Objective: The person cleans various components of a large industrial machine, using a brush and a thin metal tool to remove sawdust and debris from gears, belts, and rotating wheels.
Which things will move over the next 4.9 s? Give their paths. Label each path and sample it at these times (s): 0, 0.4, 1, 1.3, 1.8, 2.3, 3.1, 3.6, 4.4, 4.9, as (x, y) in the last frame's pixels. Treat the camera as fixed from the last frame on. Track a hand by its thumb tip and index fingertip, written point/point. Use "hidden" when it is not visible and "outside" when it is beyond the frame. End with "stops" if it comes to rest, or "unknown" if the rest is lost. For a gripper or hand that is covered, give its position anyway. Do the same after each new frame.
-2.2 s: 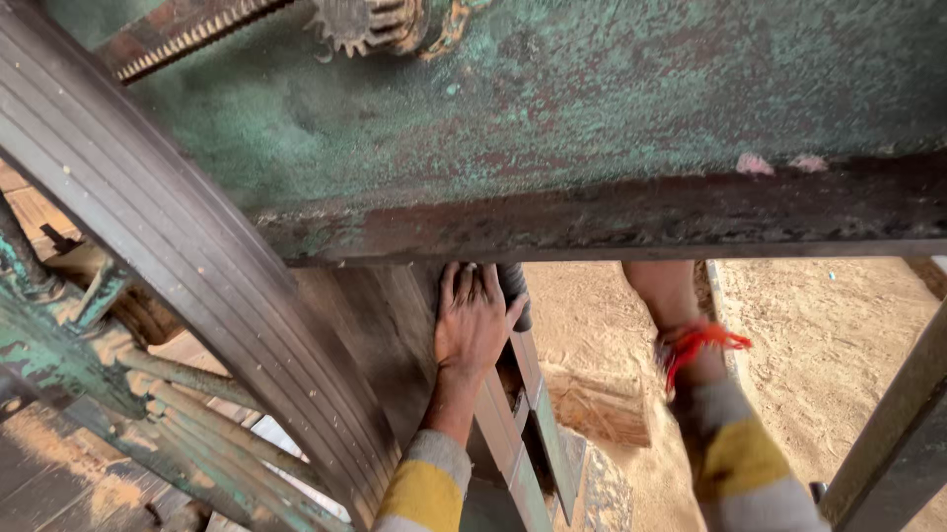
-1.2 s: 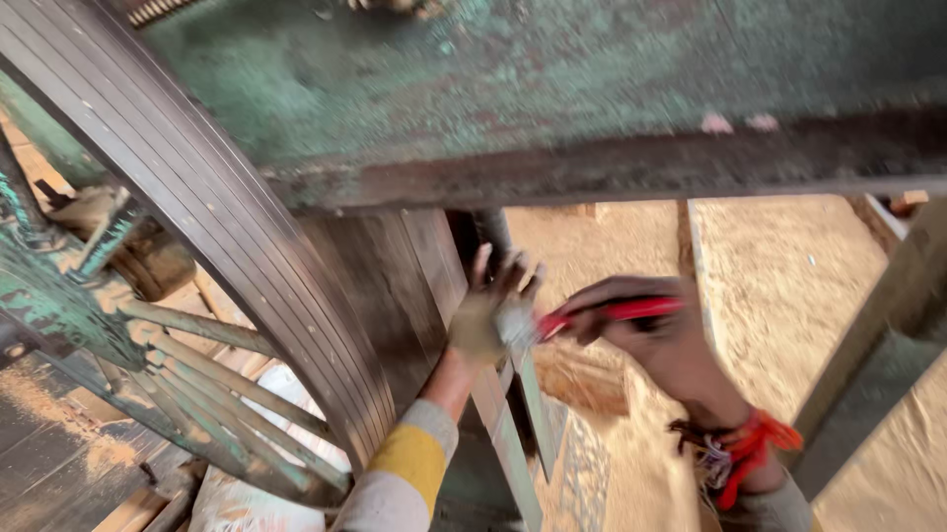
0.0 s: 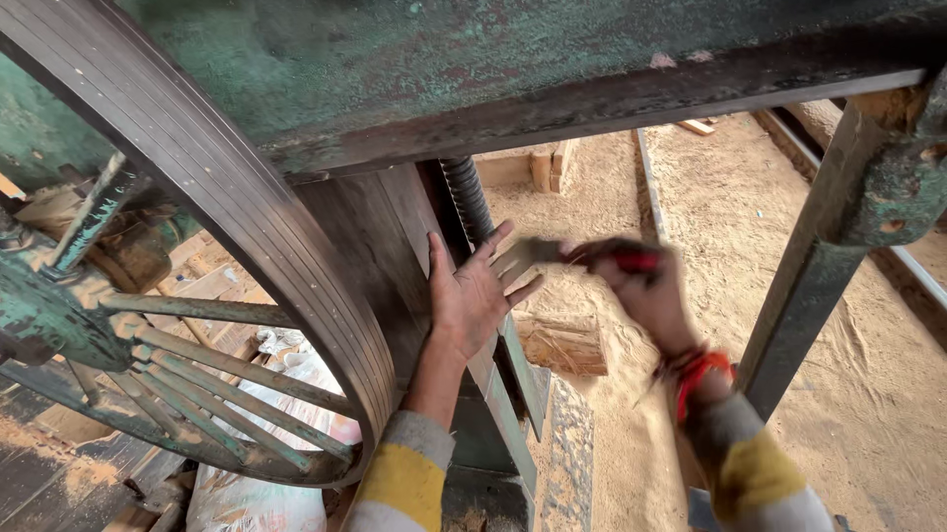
red-handled paintbrush: (577, 256) (608, 243) (601, 269) (546, 294) (493, 287) (472, 246) (463, 229) (468, 236) (455, 219) (460, 240)
thin flat metal blade: hidden hidden hidden hidden hidden hidden hidden hidden (646, 324) (585, 199)
left hand: (429, 236)/(513, 227) (463, 240)/(507, 240) (497, 262)/(518, 269) (564, 330)/(541, 311) (519, 281)/(504, 285) (478, 236)/(471, 247) (480, 212)/(465, 205) (484, 219)/(466, 205) (468, 206)/(454, 189) (469, 233)/(450, 224)
right hand: (583, 276)/(574, 266) (601, 254)/(590, 240) (596, 271)/(591, 262) (571, 287)/(564, 270) (619, 285)/(583, 272) (594, 382)/(583, 338) (725, 504)/(725, 453) (713, 477)/(720, 448) (636, 303)/(628, 306) (541, 202)/(517, 191)

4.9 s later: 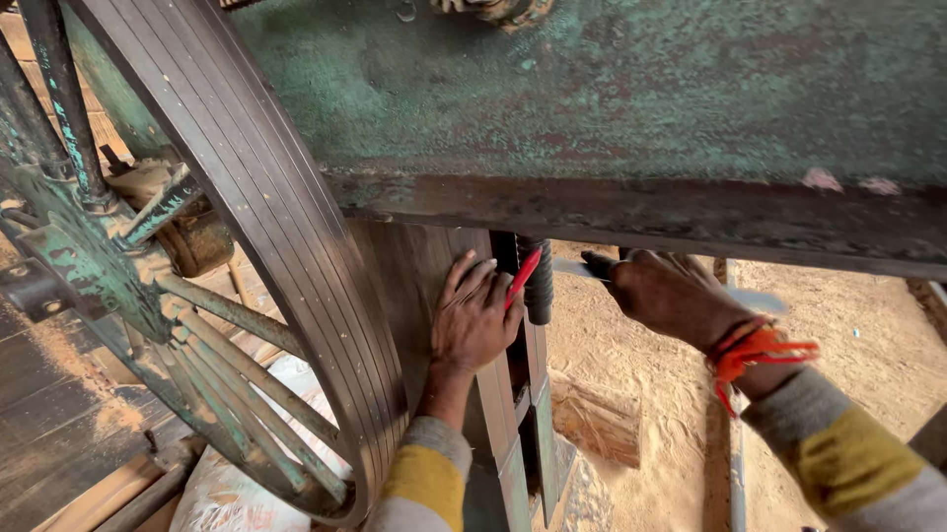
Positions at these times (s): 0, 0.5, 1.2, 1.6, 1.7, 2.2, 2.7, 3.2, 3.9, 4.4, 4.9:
red-handled paintbrush: (511, 294) (514, 331) (519, 326) (520, 328) (520, 327) (523, 326) (524, 327) (528, 326) (527, 323) (520, 333) (519, 327)
thin flat metal blade: (666, 284) (636, 252) (633, 247) (639, 253) (625, 253) (646, 257) (632, 264) (637, 265) (637, 280) (673, 286) (617, 312)
left hand: (523, 290)/(505, 273) (525, 330)/(512, 319) (522, 329)/(512, 317) (523, 330)/(513, 315) (522, 331)/(513, 316) (522, 334)/(514, 318) (520, 334)/(513, 321) (524, 334)/(516, 319) (524, 332)/(516, 318) (518, 337)/(509, 329) (518, 328)/(509, 323)
right hand: (613, 274)/(587, 254) (607, 253)/(605, 250) (609, 268)/(603, 260) (593, 271)/(593, 264) (591, 276)/(574, 259) (623, 281)/(593, 258) (603, 288)/(565, 262) (610, 289)/(586, 272) (591, 282)/(590, 271) (611, 278)/(607, 263) (578, 268)/(575, 261)

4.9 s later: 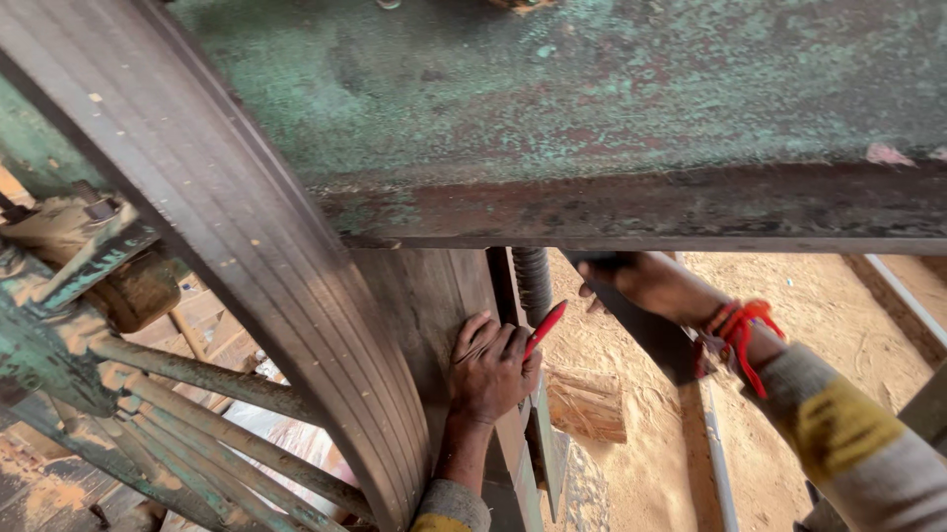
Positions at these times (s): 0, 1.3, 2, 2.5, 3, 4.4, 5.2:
red-handled paintbrush: (533, 340) (535, 339) (534, 334) (590, 372) (548, 341) (629, 405) (562, 288)
thin flat metal blade: (633, 310) (624, 325) (708, 426) (697, 453) (687, 415) (624, 453) (517, 342)
left hand: (532, 341)/(519, 336) (532, 342)/(521, 335) (541, 336)/(527, 332) (600, 344)/(600, 359) (554, 304)/(555, 325) (654, 379)/(646, 390) (541, 293)/(511, 247)
right hand: (587, 268)/(580, 260) (566, 279)/(562, 273) (629, 322)/(635, 329) (625, 368)/(622, 348) (691, 463)/(682, 387) (641, 443)/(633, 400) (561, 274)/(565, 256)

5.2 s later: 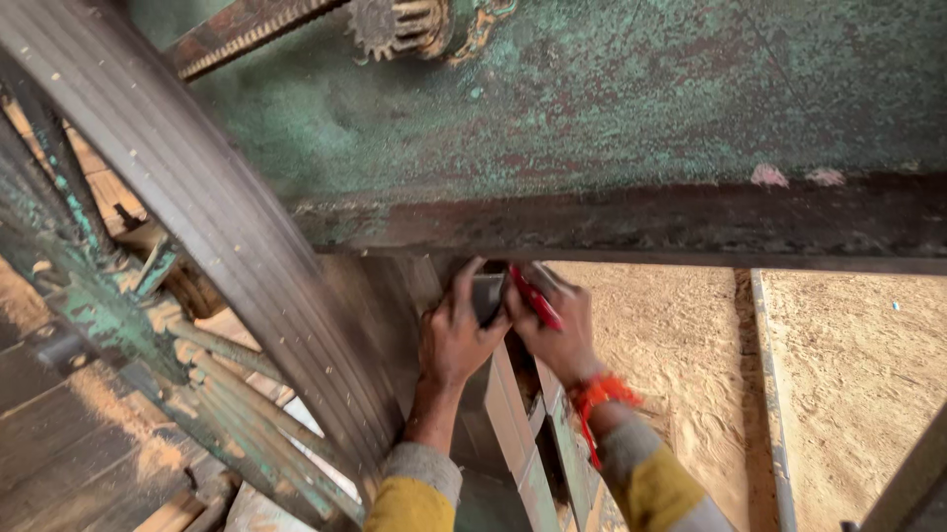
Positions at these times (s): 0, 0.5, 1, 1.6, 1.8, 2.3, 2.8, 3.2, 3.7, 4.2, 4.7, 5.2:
red-handled paintbrush: (530, 293) (565, 287) (555, 309) (572, 302) (622, 286) (577, 311) (579, 347) (609, 433) (709, 446) (717, 344) (721, 309) (693, 330)
thin flat metal blade: (479, 337) (485, 339) (485, 338) (483, 344) (485, 344) (485, 345) (481, 345) (509, 392) (595, 402) (600, 341) (606, 327) (595, 338)
left hand: (505, 296)/(475, 254) (517, 300)/(496, 268) (513, 301)/(494, 274) (510, 303)/(490, 277) (511, 303)/(491, 277) (509, 300)/(490, 274) (505, 297)/(487, 272) (527, 327)/(492, 301) (523, 349)/(518, 342) (526, 334)/(534, 324) (532, 330)/(539, 323) (514, 323)/(525, 324)
right hand: (529, 280)/(533, 264) (571, 290)/(561, 279) (572, 308)/(558, 291) (574, 308)/(573, 287) (594, 286)/(596, 280) (580, 309)/(579, 301) (577, 325)/(565, 322) (589, 423)/(578, 420) (647, 445)/(658, 425) (668, 340)/(677, 324) (676, 307)/(685, 295) (642, 335)/(645, 326)

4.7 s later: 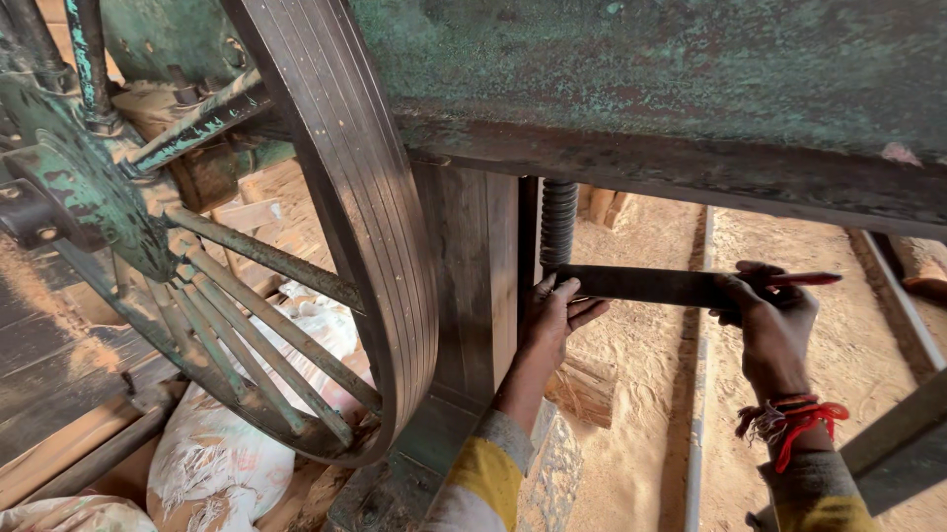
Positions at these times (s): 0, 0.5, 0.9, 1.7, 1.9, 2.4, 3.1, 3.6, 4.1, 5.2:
red-handled paintbrush: (769, 282) (748, 297) (734, 302) (759, 359) (757, 355) (719, 369) (654, 252) (641, 258) (629, 263) hidden
thin flat metal blade: (651, 287) (638, 296) (631, 301) (675, 341) (676, 328) (588, 292) (560, 260) (560, 262) stops
left hand: (574, 281)/(581, 276) (553, 273)/(559, 276) (551, 271)/(552, 275) (570, 299)/(533, 275) (570, 282)/(577, 286) (604, 256)/(595, 262) (617, 212)/(600, 198) (616, 206)/(599, 196) (624, 209)/(609, 196) (618, 214)/(598, 212)
right hand: (726, 276)/(734, 266) (697, 296)/(696, 288) (687, 299)/(682, 290) (725, 352)/(707, 345) (728, 349)/(711, 338) (742, 340)/(692, 339) (644, 239)/(636, 242) (632, 231)/(624, 238) (626, 257)/(622, 254) (624, 229)/(613, 224)

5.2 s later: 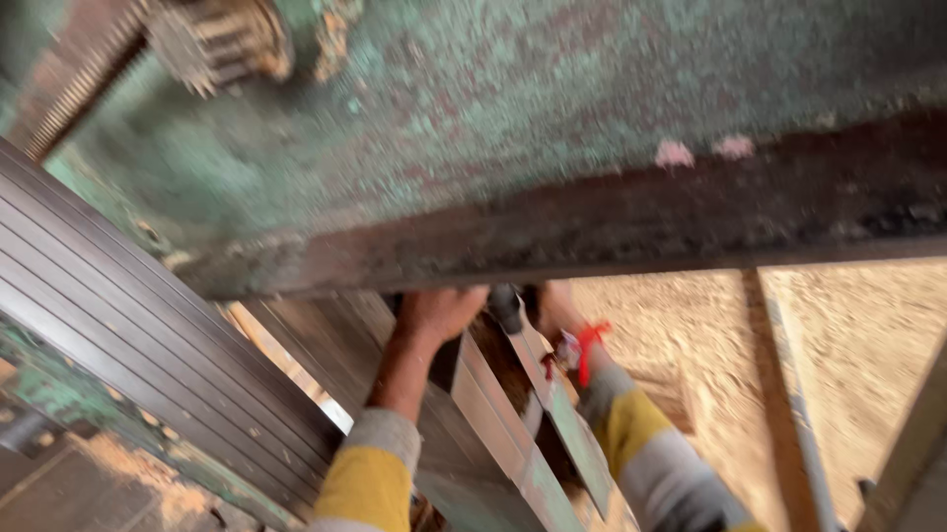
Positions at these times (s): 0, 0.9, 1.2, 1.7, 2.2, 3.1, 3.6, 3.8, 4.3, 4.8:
red-handled paintbrush: hidden (580, 299) (573, 340) (520, 337) (415, 379) (389, 302) (423, 302) (400, 303) (410, 301) (417, 305)
thin flat metal blade: (448, 340) (464, 281) (551, 418) (546, 379) (772, 306) (737, 297) (718, 300) (734, 300) (726, 280) (719, 273)
left hand: (489, 265)/(478, 264) (478, 264)/(459, 245) (543, 372)/(560, 366) (534, 344)/(549, 332) (449, 365)/(399, 335) (427, 280)/(416, 267) (457, 286)/(452, 267) (428, 293)/(424, 276) (435, 305)/(425, 284) (439, 311)/(429, 285)
right hand: (529, 264)/(522, 258) (602, 250)/(576, 266) (571, 302)/(540, 305) (589, 489)/(560, 360) (725, 328)/(694, 259) (720, 331)/(696, 266) (719, 334)/(697, 269) (716, 327)/(697, 268) (713, 310)/(695, 259) (717, 307)/(695, 258)

